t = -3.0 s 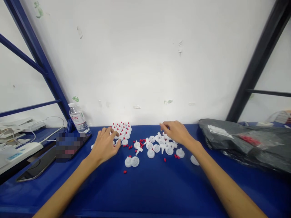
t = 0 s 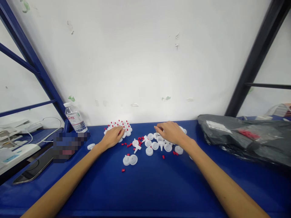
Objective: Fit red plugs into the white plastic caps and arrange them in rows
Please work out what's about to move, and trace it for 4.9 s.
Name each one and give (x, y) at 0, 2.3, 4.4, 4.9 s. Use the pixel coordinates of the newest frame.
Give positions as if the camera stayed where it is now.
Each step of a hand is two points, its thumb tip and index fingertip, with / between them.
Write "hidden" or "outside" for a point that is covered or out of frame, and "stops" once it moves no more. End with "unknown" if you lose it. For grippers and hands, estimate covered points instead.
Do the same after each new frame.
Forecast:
handful of white caps with red plugs: (121, 133) (162, 122) stops
left hand: (125, 130)/(123, 135) (161, 118)/(163, 119) unknown
right hand: (156, 127)/(161, 134) (164, 114)/(162, 118) (155, 118)/(157, 114) (161, 116)/(160, 116)

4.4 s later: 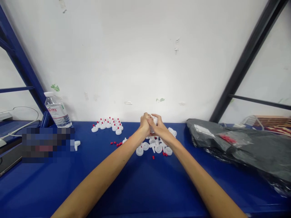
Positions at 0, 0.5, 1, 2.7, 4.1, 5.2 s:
right hand: (149, 118)/(151, 115) (155, 117)/(154, 116) (156, 119)/(155, 118) (155, 131)/(154, 129) (155, 121)/(157, 127) (155, 122)/(158, 129)

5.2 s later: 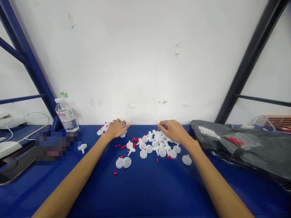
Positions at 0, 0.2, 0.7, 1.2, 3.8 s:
handful of white caps with red plugs: (122, 129) (121, 129) (122, 130) (122, 129) (159, 123)
left hand: (129, 125)/(125, 123) (129, 128)/(124, 127) (126, 126)/(124, 129) (125, 124)/(123, 131) (158, 113)/(160, 115)
right hand: (158, 125)/(161, 131) (158, 125)/(162, 132) (157, 127)/(162, 133) (156, 127)/(162, 134) (171, 113)/(170, 118)

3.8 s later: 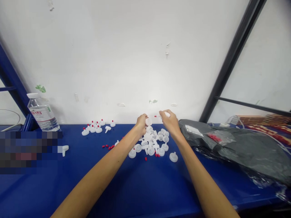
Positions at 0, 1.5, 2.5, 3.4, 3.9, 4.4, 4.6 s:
left hand: (148, 112)/(150, 114) (149, 116)/(150, 118) (147, 117)/(142, 116) unknown
right hand: (160, 113)/(160, 117) (163, 128)/(170, 133) (155, 122)/(157, 125) (168, 135)/(173, 138) (168, 134)/(172, 137) stops

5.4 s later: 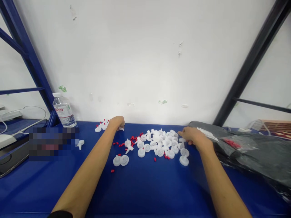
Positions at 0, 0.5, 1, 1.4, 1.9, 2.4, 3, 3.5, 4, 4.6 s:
white plastic nozzle cap: (121, 128) (130, 135) stops
handful of white caps with red plugs: (103, 125) (103, 125) (104, 123) (104, 124) (102, 126) (110, 123) (119, 119) (157, 117) (160, 124) (160, 127)
left hand: (126, 131)/(124, 129) (132, 134)/(130, 134) (114, 117)/(108, 115) (112, 121)/(109, 122) (107, 121)/(105, 123) unknown
right hand: (179, 132)/(183, 137) (178, 133)/(182, 137) (178, 134)/(181, 137) (177, 134)/(181, 137) (177, 135)/(181, 138) (177, 134)/(181, 136) (177, 119)/(180, 124) (163, 112)/(161, 112) (162, 116)/(161, 119) (162, 116)/(162, 119)

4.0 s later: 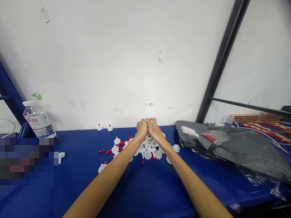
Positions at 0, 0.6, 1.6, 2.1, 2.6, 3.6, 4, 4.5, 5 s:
handful of white caps with red plugs: (146, 127) (147, 130) (146, 127) (148, 126) (155, 124) (154, 131) hidden hidden hidden
left hand: (145, 120)/(148, 123) (147, 119)/(149, 121) (138, 120)/(143, 123) (138, 120)/(142, 124) (136, 117)/(140, 118) (145, 118)/(147, 119) (147, 123)/(145, 124) (151, 124)/(148, 125) (151, 122)/(149, 125)
right hand: (148, 119)/(147, 121) (147, 119)/(148, 122) (147, 119)/(146, 122) (144, 122)/(146, 123) (150, 119)/(152, 118) (149, 134)/(151, 130) (150, 130)/(152, 131) (155, 123)/(155, 129) (155, 121)/(156, 128)

